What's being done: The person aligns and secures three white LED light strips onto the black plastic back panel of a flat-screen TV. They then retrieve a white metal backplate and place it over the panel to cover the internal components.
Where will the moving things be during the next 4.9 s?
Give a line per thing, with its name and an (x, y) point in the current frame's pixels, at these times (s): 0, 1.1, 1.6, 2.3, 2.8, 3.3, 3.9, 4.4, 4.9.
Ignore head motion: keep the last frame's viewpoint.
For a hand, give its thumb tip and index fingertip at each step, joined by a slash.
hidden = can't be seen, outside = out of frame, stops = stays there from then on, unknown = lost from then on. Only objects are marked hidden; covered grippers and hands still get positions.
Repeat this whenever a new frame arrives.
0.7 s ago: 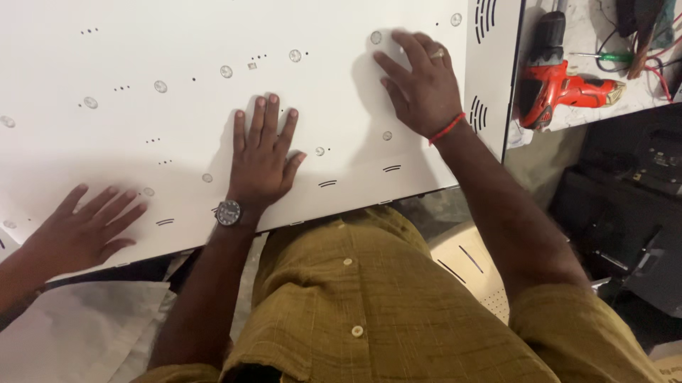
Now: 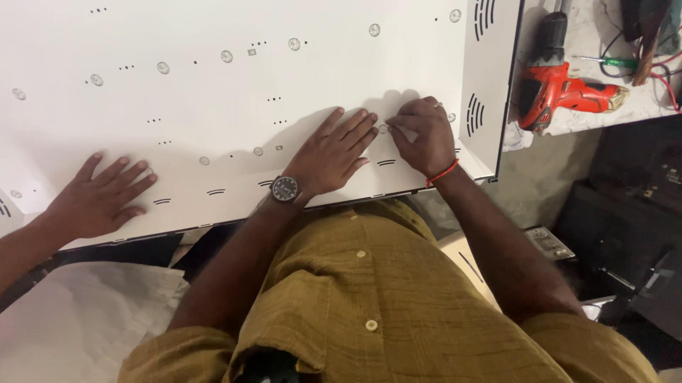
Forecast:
white perforated reflector sheet: (240, 101) (254, 93) (254, 81) (245, 57) (264, 62) (252, 61) (234, 76) (237, 86) (244, 79)
left hand: (366, 161)/(373, 128) (432, 167)/(435, 128) (430, 127)/(438, 80) (417, 129)/(418, 83) (384, 177)/(372, 140) (316, 189)/(296, 160) (292, 212)/(270, 183) (286, 215)/(266, 185) (278, 212)/(258, 183)
right hand: (393, 128)/(390, 122) (448, 124)/(447, 118) (455, 73)/(458, 52) (460, 6)/outside outside (299, 47)/(290, 38) (332, 41)/(322, 24) (347, 64)/(335, 49) (338, 139)/(328, 129)

